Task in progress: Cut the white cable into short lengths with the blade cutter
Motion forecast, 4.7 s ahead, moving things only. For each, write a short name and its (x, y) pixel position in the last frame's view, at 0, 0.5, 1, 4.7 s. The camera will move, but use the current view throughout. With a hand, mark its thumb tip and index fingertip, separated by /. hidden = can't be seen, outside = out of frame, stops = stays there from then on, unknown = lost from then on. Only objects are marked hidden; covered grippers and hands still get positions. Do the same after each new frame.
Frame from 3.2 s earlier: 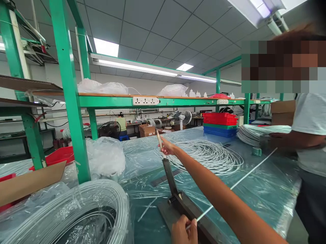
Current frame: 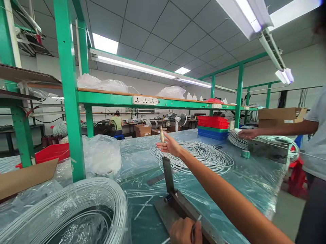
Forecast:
white cable: hidden hidden (188, 179) (196, 214)
right hand: (164, 133)/(158, 138) (161, 144)/(158, 147) unknown

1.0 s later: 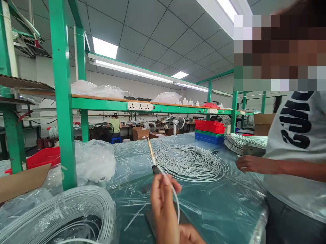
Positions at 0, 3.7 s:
white cable: (174, 192) (187, 225)
left hand: (167, 182)/(171, 181) (176, 228)/(178, 240)

